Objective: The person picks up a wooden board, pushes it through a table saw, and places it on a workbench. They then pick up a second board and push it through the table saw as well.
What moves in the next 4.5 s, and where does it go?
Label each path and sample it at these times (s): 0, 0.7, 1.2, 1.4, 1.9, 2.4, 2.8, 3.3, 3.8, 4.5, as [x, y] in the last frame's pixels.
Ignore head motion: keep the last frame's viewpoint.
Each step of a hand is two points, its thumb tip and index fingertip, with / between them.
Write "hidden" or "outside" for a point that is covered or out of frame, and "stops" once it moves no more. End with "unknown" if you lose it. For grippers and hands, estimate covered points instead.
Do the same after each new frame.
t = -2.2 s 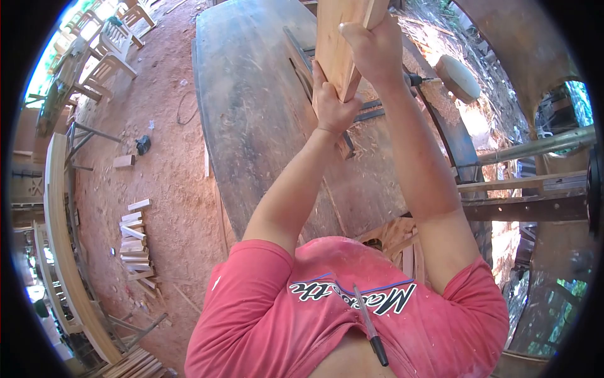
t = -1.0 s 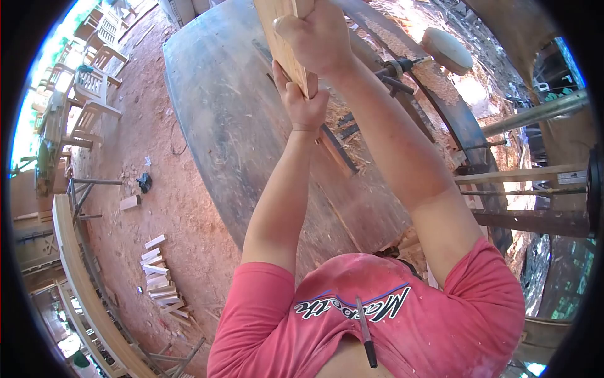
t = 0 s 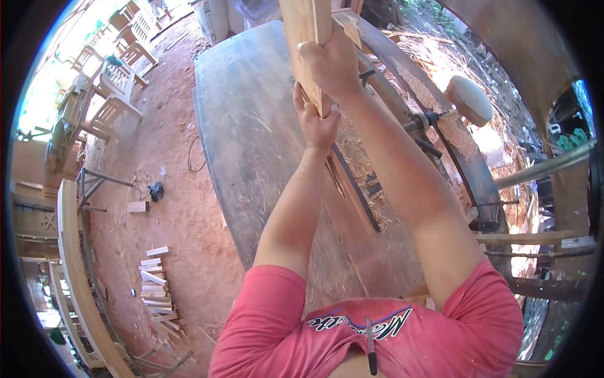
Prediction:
pale wooden board with dark knots: [306, 47] [278, 46] [190, 135] [226, 210] [253, 305] [231, 374] [189, 374] [130, 370] [105, 349] [81, 324]
left hand: [333, 107]/[316, 90] [292, 73]/[283, 64] [239, 253]/[225, 239] [234, 312]/[231, 301] outside outside outside outside outside [104, 364]/[104, 364]
right hand: [302, 44]/[303, 25] [267, 14]/outside [200, 208]/[198, 172] [219, 300]/[216, 262] [240, 354]/[242, 345] outside outside/[183, 377] [119, 363]/[120, 362] [97, 338]/[100, 334] [81, 319]/[76, 308]

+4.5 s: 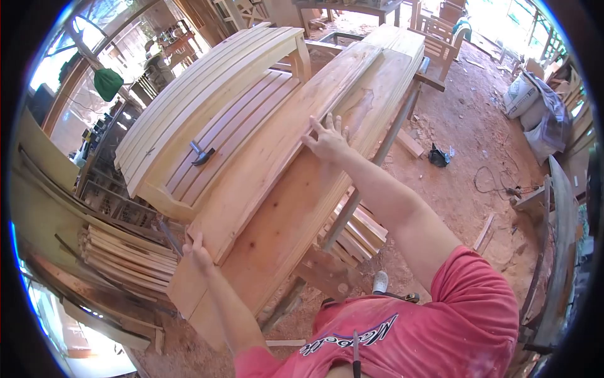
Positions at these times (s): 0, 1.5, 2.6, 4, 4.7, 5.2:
pale wooden board with dark knots: [278, 140] [291, 120] hidden hidden [495, 134] [495, 134]
yellowish wooden board: [535, 359] [535, 359] [535, 359] [523, 368] hidden hidden
left hand: [197, 232]/[188, 225] [200, 195]/[203, 199] [451, 313]/[446, 313] [525, 370]/[524, 369] unknown
right hand: [303, 139]/[314, 117] [366, 234]/[367, 221] outside outside unknown

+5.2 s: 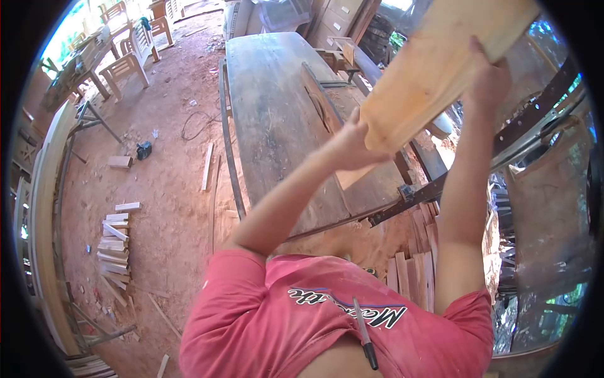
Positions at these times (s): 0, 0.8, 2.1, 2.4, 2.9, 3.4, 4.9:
yellowish wooden board: [429, 76] [372, 68] [352, 58] [350, 60] [345, 58] [340, 55] [317, 18]
left hand: [386, 154]/[361, 125] [367, 122]/[353, 103] [355, 100]/[342, 89] [353, 98]/[340, 86] [350, 91]/[338, 81] [344, 84]/[331, 73] [319, 55]/[310, 50]
right hand: [474, 37]/[480, 39] [385, 25]/[390, 20] [360, 48]/[361, 38] [364, 48]/[362, 36] [359, 42]/[359, 28] [351, 36]/[351, 22] [318, 15]/[320, 7]

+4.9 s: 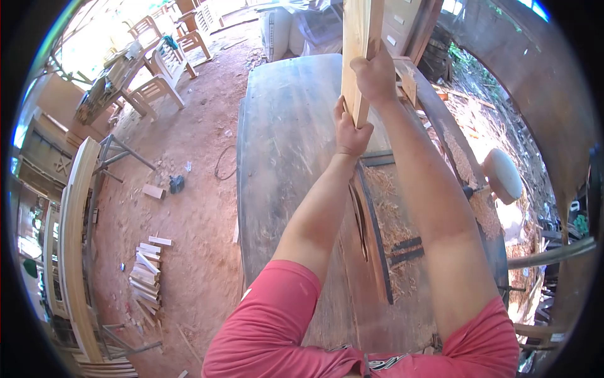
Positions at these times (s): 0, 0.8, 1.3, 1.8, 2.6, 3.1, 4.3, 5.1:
yellowish wooden board: [359, 59] [235, 130] [286, 310] outside [463, 268] [445, 234] [417, 203] [413, 183]
left hand: [366, 123]/[352, 111] [281, 267]/[261, 242] [172, 269]/[135, 273] [214, 324]/[217, 309] [429, 220]/[428, 217] [417, 292]/[396, 253] [406, 260]/[392, 227] [402, 244]/[387, 211]
right hand: [359, 58]/[361, 37] [232, 201]/[227, 147] [385, 347]/[360, 305] unknown

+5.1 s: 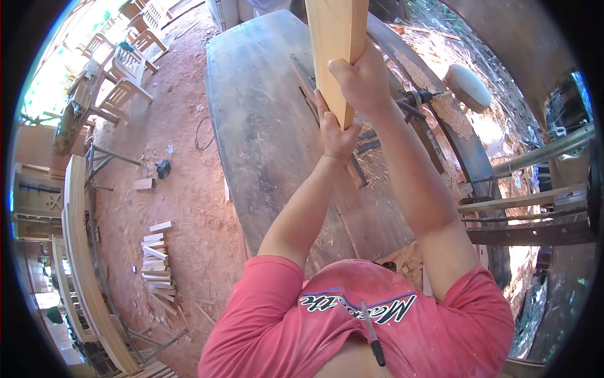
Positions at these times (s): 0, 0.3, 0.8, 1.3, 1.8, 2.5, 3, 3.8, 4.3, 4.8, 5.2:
yellowish wooden board: [332, 57] [328, 57] [320, 59] [313, 54] [301, 22] [283, 2] [229, 42] [270, 250] [253, 359] [184, 342] [132, 343]
left hand: [353, 120]/[332, 97] [349, 112]/[328, 91] [343, 100]/[323, 82] [335, 87]/[316, 73] [324, 72]/[309, 64] [301, 46]/[291, 38] [234, 149]/[220, 125] [228, 339]/[223, 329] outside/[196, 373] outside outside
right hand: [340, 59]/[336, 36] [330, 51]/[329, 33] [328, 37]/[324, 14] [317, 27]/[319, 0] [300, 20]/outside [279, 1]/outside [212, 84]/[217, 52] [236, 288]/[222, 288] [271, 344]/[261, 345] [162, 342]/[158, 339] [114, 332]/[115, 331]

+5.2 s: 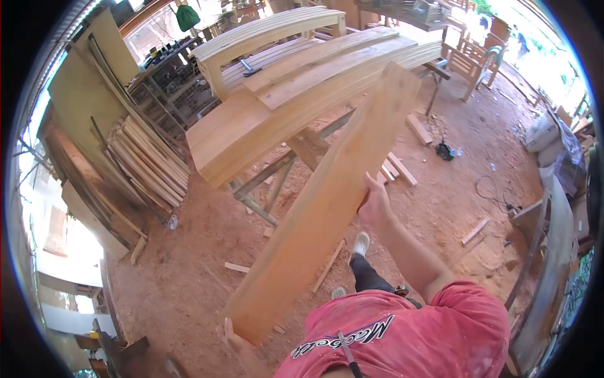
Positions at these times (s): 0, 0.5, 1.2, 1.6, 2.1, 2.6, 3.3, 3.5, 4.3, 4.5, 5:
yellowish wooden board: [323, 198] [309, 116] [327, 80] [325, 90] [342, 80] hidden hidden hidden hidden hidden hidden
left hand: [225, 318]/[225, 315] [224, 191]/[219, 188] [256, 106]/[244, 104] [263, 94]/[250, 96] [258, 99]/[251, 99] [372, 252]/[368, 249] outside outside outside outside unknown
right hand: [367, 170]/[355, 167] [341, 92]/[344, 93] [330, 75]/[348, 81] [339, 72]/[357, 79] [391, 273]/[394, 274] [283, 367]/[282, 364] outside outside outside outside unknown

